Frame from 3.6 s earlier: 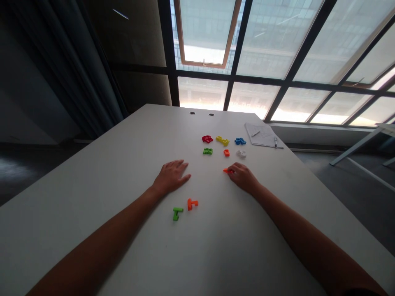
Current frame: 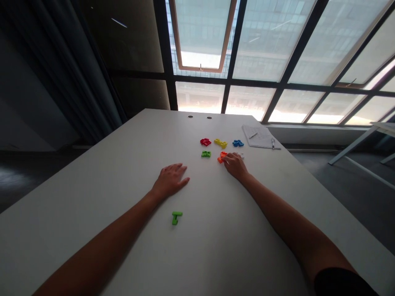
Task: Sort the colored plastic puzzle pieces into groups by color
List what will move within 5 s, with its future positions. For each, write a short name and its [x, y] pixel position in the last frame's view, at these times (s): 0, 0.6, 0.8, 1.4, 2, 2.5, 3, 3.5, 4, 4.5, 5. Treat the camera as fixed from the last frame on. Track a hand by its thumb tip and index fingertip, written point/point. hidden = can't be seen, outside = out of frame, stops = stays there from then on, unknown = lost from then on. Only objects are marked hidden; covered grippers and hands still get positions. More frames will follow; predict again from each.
green puzzle piece: [177, 217] [177, 217] [177, 217] [192, 194] [209, 174] [208, 171] [209, 161] [209, 159] stops
right hand: [225, 161]/[222, 162] [228, 161]/[224, 158] [216, 171]/[212, 171] [196, 199]/[191, 197] [211, 173]/[205, 172] [209, 173]/[208, 173] [217, 162]/[210, 164] [208, 161]/[211, 160] [211, 159]/[211, 153] [231, 185]/[224, 182] [247, 188]/[238, 186]

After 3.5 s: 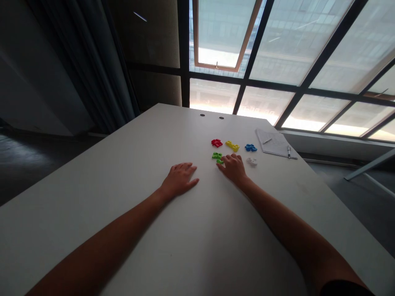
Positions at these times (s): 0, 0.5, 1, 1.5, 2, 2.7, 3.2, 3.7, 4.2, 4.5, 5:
left hand: [197, 179]/[197, 169] [197, 179]/[196, 169] [196, 179]/[196, 168] [195, 178]/[197, 171] [202, 200]/[206, 187] [205, 206]/[208, 186] stops
right hand: [219, 163]/[222, 162] [222, 161]/[222, 155] [241, 192]/[234, 188] [259, 197]/[250, 194] [222, 216]/[223, 188] [222, 216]/[223, 189] [223, 216]/[223, 192] [223, 216]/[222, 191] [223, 216]/[222, 192] [232, 196]/[230, 179] [243, 148]/[250, 142]

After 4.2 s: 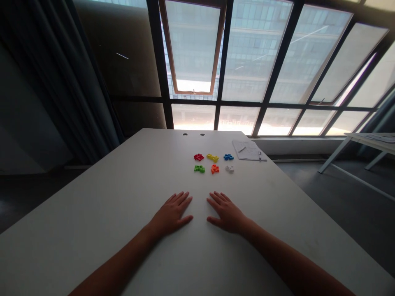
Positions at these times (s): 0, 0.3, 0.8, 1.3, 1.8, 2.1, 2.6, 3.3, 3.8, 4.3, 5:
bunch of colored puzzle pieces: [214, 163] [214, 163] [214, 163] [208, 162] [199, 173] [200, 179] [199, 180] [201, 184] [184, 185] [162, 176] [158, 174]
left hand: [192, 217]/[194, 197] [193, 217]/[194, 198] [192, 216]/[193, 199] [193, 218]/[194, 200] [193, 219]/[195, 200] [178, 183]/[180, 184] [188, 156]/[186, 153] [207, 187]/[210, 179] [180, 202]/[180, 175] [170, 187]/[166, 168] [173, 191]/[176, 186]
right hand: [207, 221]/[207, 200] [214, 202]/[212, 187] [222, 158]/[228, 152] [204, 154]/[208, 150] [188, 166]/[187, 162] [211, 167]/[212, 160] [213, 171]/[212, 164] [210, 176]/[210, 167] [185, 198]/[189, 174] [159, 178]/[162, 165] [215, 200]/[210, 191]

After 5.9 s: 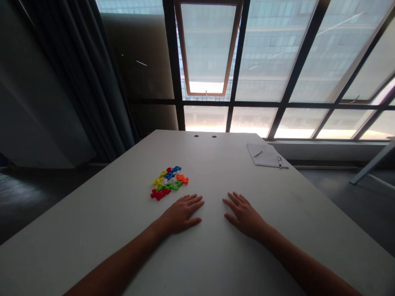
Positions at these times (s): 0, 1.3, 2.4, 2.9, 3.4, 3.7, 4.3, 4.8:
bunch of colored puzzle pieces: [169, 183] [169, 183] [169, 183] [172, 181] [172, 181] [174, 182] [213, 223] [210, 227]
left hand: [200, 221]/[206, 202] [209, 237]/[212, 206] [184, 196]/[186, 184] [180, 174]/[174, 164] [185, 175]/[180, 166] [188, 179]/[184, 170] [231, 227]/[233, 208] [171, 189]/[172, 185]
right hand: [225, 215]/[222, 201] [220, 239]/[220, 205] [218, 236]/[218, 205] [219, 235]/[218, 205] [219, 235]/[217, 205] [219, 235]/[218, 205] [239, 194]/[231, 192] [232, 207]/[225, 203]

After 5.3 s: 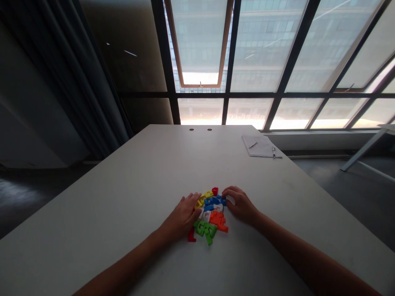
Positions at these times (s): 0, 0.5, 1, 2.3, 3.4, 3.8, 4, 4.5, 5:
blue puzzle piece: [223, 201] [228, 196] [237, 179] [240, 157] stops
blue puzzle piece: hidden [216, 199] [216, 199] [216, 199] [240, 166] [240, 160] stops
left hand: [200, 208]/[202, 194] [182, 191]/[180, 192] stops
right hand: [227, 201]/[221, 199] [229, 199]/[226, 194] [241, 185]/[236, 181] [228, 200]/[218, 197] [242, 172]/[238, 165] [241, 166]/[239, 160] [241, 166]/[240, 160] [238, 173]/[235, 171] [216, 203]/[206, 206]

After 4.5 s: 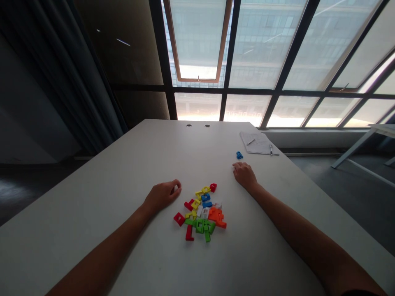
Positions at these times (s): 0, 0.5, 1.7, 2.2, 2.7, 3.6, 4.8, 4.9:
blue puzzle piece: [206, 197] [204, 198] [244, 159] stops
yellow puzzle piece: [206, 190] [206, 190] [206, 190] [206, 190] [206, 190] [208, 183] [223, 155] [223, 155]
right hand: [236, 170]/[233, 167] [214, 200]/[204, 202] [244, 160]/[244, 158] [245, 161]/[246, 159] [246, 163]/[245, 157] [214, 185]/[209, 182] [225, 168]/[221, 167] [223, 175]/[218, 175]

